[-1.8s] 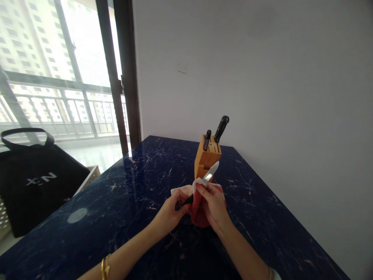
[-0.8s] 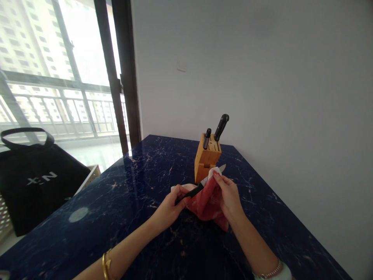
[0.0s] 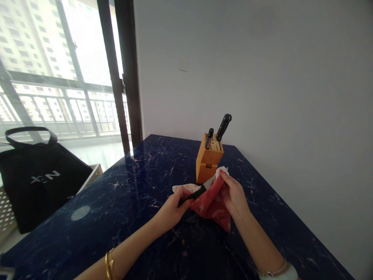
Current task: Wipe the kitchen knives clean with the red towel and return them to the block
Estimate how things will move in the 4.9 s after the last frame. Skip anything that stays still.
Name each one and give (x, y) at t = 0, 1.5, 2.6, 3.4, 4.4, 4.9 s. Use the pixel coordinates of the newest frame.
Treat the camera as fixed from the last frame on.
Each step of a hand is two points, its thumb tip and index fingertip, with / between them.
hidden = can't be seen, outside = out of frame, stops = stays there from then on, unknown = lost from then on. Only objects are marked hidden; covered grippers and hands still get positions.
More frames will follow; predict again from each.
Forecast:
narrow black-handled utility knife: (204, 187) (202, 184) (202, 185) (202, 184) (193, 179) (189, 186)
red towel with white pattern: (210, 203) (203, 206) (203, 208) (203, 207) (215, 200) (211, 196)
left hand: (193, 200)/(193, 199) (196, 201)/(194, 197) (195, 207)/(191, 204) (193, 205)/(191, 204) (197, 209)/(195, 196) (185, 188)/(186, 187)
right hand: (222, 172)/(223, 173) (205, 182)/(203, 183) (203, 182)/(201, 184) (202, 182)/(201, 185) (191, 190)/(189, 191) (191, 201)/(190, 203)

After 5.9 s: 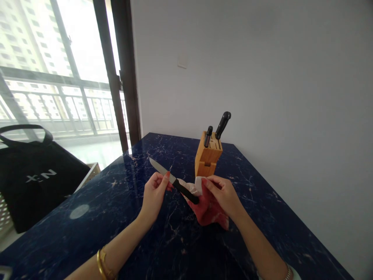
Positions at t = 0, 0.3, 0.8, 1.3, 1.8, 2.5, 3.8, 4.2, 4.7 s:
red towel with white pattern: (208, 206) (210, 202) (224, 196) (205, 206) (199, 213) (206, 210) (207, 210) (204, 211) (203, 212)
left hand: (170, 174)/(168, 182) (165, 172)/(164, 179) (168, 173)/(166, 180) (170, 175)/(170, 182) (170, 175)/(170, 181) (172, 177)/(174, 179) (172, 176)/(174, 177) (175, 179)/(176, 181) (175, 178)/(174, 185)
right hand: (205, 180)/(201, 184) (220, 170)/(215, 178) (241, 152)/(236, 161) (194, 165)/(191, 169) (183, 185)/(184, 184) (190, 175)/(190, 184) (189, 186)/(192, 184) (186, 187)/(187, 190) (183, 186)/(185, 191)

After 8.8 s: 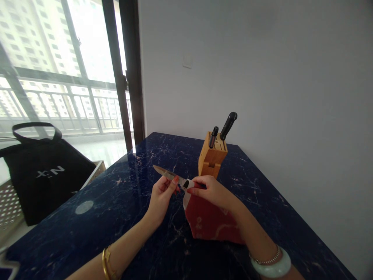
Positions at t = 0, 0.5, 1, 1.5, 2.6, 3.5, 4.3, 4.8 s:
narrow black-handled utility knife: (181, 181) (182, 184) (183, 184) (179, 182) (182, 182) (175, 175) (164, 171) (180, 176)
left hand: (177, 180)/(179, 181) (184, 184)/(184, 185) (185, 185)/(186, 187) (175, 177)/(176, 179) (180, 181)/(182, 183) (170, 171)/(171, 172) (158, 168)/(156, 174) (169, 176)/(173, 176)
right hand: (190, 189)/(194, 193) (190, 183)/(194, 194) (187, 186)/(192, 192) (189, 193)/(196, 197) (185, 188)/(192, 194) (194, 183)/(203, 193) (199, 183)/(200, 174) (196, 177)/(192, 172)

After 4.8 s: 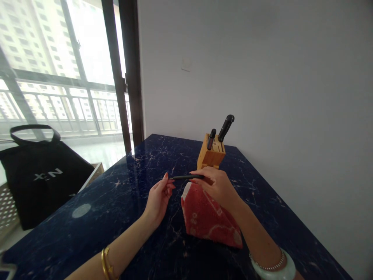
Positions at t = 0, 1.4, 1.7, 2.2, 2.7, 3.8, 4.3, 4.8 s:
narrow black-handled utility knife: (178, 177) (233, 120) (231, 121) (226, 126) (218, 136) stops
black-handled cleaver: (224, 131) (224, 131) (224, 131) (224, 131) (224, 131) (232, 124) hidden hidden
left hand: (168, 178)/(171, 177) (174, 183)/(179, 200) (173, 183)/(179, 198) (173, 184)/(177, 196) (173, 184)/(177, 196) (175, 183)/(178, 198) (174, 181)/(178, 199) (186, 215)/(185, 229)
right hand: (194, 179)/(190, 173) (244, 94)/(242, 106) (247, 93)/(244, 104) (239, 100)/(238, 111) (214, 124)/(217, 132) (248, 90)/(250, 95) unknown

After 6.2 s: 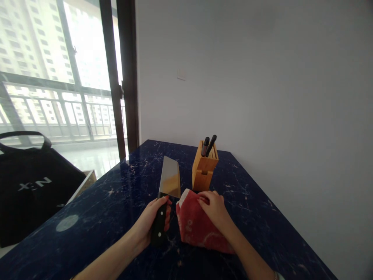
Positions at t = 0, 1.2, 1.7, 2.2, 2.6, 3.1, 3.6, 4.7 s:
red towel with white pattern: (202, 222) (210, 224) (209, 222) (210, 221) (220, 213) (211, 222) (213, 226) (209, 227)
black-handled cleaver: (168, 189) (166, 212) (172, 200) (181, 194) (182, 202) (181, 215) (181, 213) (181, 208)
left hand: (169, 197)/(170, 203) (157, 211)/(148, 226) (163, 200)/(155, 213) (175, 195)/(167, 210) (176, 204)/(169, 219) (176, 218)/(171, 228) (172, 223)/(172, 232) (174, 222)/(171, 227)
right hand: (201, 200)/(198, 195) (207, 191)/(202, 189) (207, 190)/(199, 186) (212, 198)/(213, 202) (235, 186)/(234, 189) (203, 201)/(200, 189) (205, 202)/(203, 201) (199, 203)/(197, 203)

